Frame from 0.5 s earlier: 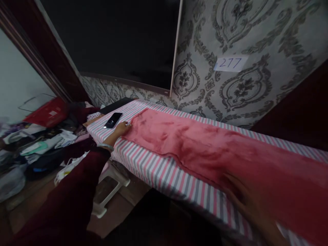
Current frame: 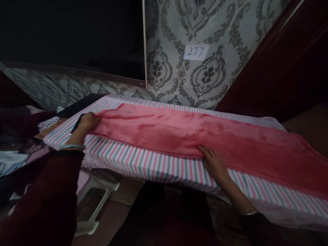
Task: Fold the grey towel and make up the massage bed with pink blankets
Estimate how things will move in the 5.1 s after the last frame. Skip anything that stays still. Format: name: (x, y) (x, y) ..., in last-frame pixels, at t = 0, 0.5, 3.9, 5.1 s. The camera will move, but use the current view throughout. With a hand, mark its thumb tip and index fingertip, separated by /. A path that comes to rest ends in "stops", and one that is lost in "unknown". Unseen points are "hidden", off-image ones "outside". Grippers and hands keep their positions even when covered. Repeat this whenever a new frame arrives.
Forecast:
pink fleece blanket: (205, 140) (200, 136) hidden (205, 138)
left hand: (102, 118)/(97, 119) (102, 125)/(99, 124) unknown
right hand: (206, 158)/(197, 147) (205, 160)/(198, 150) (198, 154)/(196, 143) (195, 152)/(194, 141)

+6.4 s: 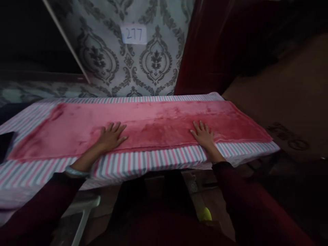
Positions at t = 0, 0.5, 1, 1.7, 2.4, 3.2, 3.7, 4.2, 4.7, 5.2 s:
pink fleece blanket: (151, 126) (151, 126) (151, 126) (151, 126) (143, 133) (146, 130) (147, 131) (148, 132) (166, 130) (175, 128)
left hand: (126, 136)/(125, 125) (127, 147)/(128, 137) (126, 148)/(132, 144) (114, 144)/(114, 134) (18, 160)/(18, 160) (20, 158)/(18, 159) unknown
right hand: (191, 130)/(194, 122) (188, 131)/(189, 126) (163, 145)/(159, 142) (155, 144)/(150, 134) (152, 153)/(147, 143) (151, 152)/(146, 143) (157, 151)/(148, 147) (152, 155)/(148, 148) (151, 152)/(147, 146) (155, 127)/(152, 124)

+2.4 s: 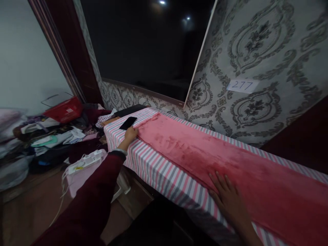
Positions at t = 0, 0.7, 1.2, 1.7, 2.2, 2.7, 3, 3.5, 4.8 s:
pink fleece blanket: (225, 164) (226, 163) (227, 165) (228, 166) (260, 181) (266, 186) (262, 184) (266, 187) (271, 189)
right hand: (210, 189)/(208, 175) (211, 188)/(209, 174) (219, 192)/(209, 179) (213, 192)/(210, 180) (214, 188)/(211, 178) (231, 166)/(226, 161) (218, 144)/(218, 141) (218, 144)/(220, 136) (222, 148)/(227, 139)

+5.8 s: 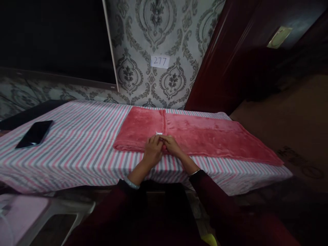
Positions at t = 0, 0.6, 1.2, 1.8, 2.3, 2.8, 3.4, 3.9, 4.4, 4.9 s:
left hand: (160, 149)/(163, 144) (160, 153)/(164, 143) (143, 132)/(141, 124) (141, 111)/(141, 109) (143, 117)/(140, 113) (137, 115)/(137, 112) (136, 116)/(137, 113) (137, 115)/(137, 112) (136, 130)/(139, 124) (136, 129)/(139, 124)
right hand: (162, 141)/(155, 137) (154, 136)/(153, 131) (147, 134)/(153, 126) (151, 113)/(154, 109) (152, 118)/(157, 115) (153, 118)/(157, 115) (139, 117)/(141, 114) (155, 117)/(158, 114) (137, 130)/(141, 123) (145, 131)/(149, 126)

